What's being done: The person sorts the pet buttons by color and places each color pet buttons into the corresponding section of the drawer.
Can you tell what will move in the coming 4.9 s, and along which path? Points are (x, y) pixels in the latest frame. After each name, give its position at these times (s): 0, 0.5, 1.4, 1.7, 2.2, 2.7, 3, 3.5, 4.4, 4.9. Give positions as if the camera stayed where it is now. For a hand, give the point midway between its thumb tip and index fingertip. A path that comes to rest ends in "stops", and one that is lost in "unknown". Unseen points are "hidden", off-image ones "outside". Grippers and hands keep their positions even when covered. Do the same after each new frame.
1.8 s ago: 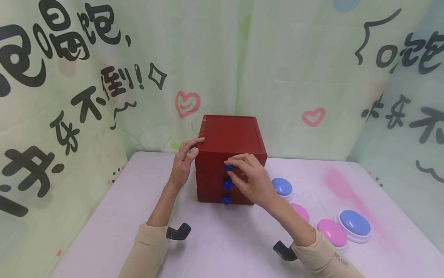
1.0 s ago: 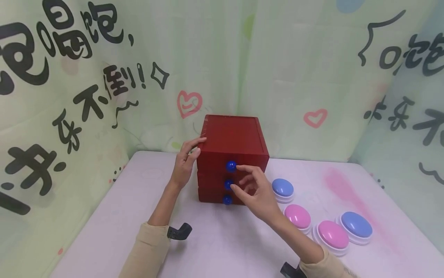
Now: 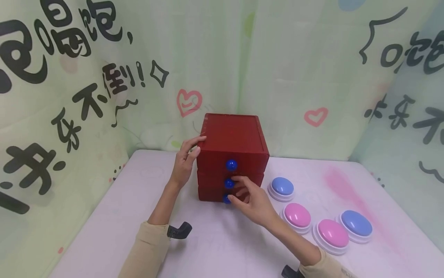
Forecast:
red middle drawer with blue knob: (229, 180) (229, 181) (229, 189) (229, 192) (229, 198) (229, 202) stops
right hand: (236, 188) (233, 185) (233, 197) (233, 202) (233, 209) (232, 216) (232, 219) (236, 213) (268, 180) (288, 169)

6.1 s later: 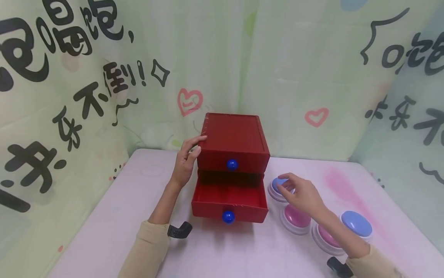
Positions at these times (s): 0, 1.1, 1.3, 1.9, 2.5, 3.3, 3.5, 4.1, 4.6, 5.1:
blue pet button with white base: (279, 188) (281, 188) (281, 187) (281, 186) (284, 178) (289, 167) (290, 165) (292, 167) (284, 172) (267, 177)
right hand: (282, 182) (281, 187) (281, 187) (281, 185) (287, 174) (296, 162) (298, 161) (298, 164) (290, 170) (274, 178)

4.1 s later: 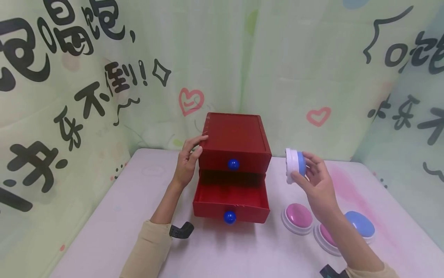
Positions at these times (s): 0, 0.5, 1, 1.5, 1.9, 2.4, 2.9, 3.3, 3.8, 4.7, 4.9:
blue pet button with white base: (295, 164) (288, 169) (271, 174) (249, 178) (231, 182) (218, 184) (215, 187) (214, 194) stops
right hand: (300, 162) (293, 168) (277, 176) (254, 182) (235, 189) (220, 190) (216, 189) (220, 189) (223, 188) (241, 184) (249, 180)

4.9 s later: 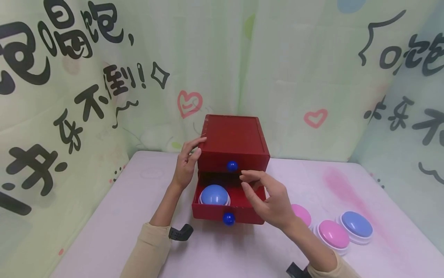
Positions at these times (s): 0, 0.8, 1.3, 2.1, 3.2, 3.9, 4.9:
right hand: (247, 181) (275, 169) (302, 156) (341, 150) (337, 177) (345, 193) (347, 217)

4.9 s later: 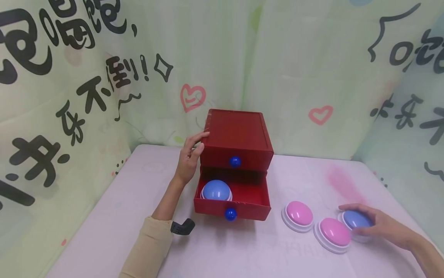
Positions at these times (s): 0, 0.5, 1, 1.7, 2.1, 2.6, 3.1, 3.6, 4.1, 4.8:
blue pet button with white base: (356, 223) (357, 223) (355, 219) (350, 208) (344, 207) (338, 202) (330, 199) (324, 194) (316, 190) (311, 188)
right hand: (350, 215) (350, 217) (350, 211) (344, 202) (340, 200) (336, 196) (328, 194) (322, 190) (313, 188) (306, 183)

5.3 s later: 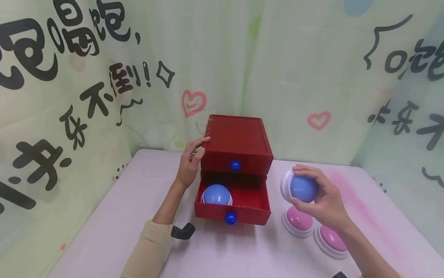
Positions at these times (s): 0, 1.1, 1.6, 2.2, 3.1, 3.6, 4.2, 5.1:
blue pet button with white base: (300, 188) (270, 189) (258, 192) (251, 193) (247, 196) stops
right hand: (298, 186) (268, 190) (255, 193) (247, 193) (245, 193) (246, 193) (245, 195) (234, 224)

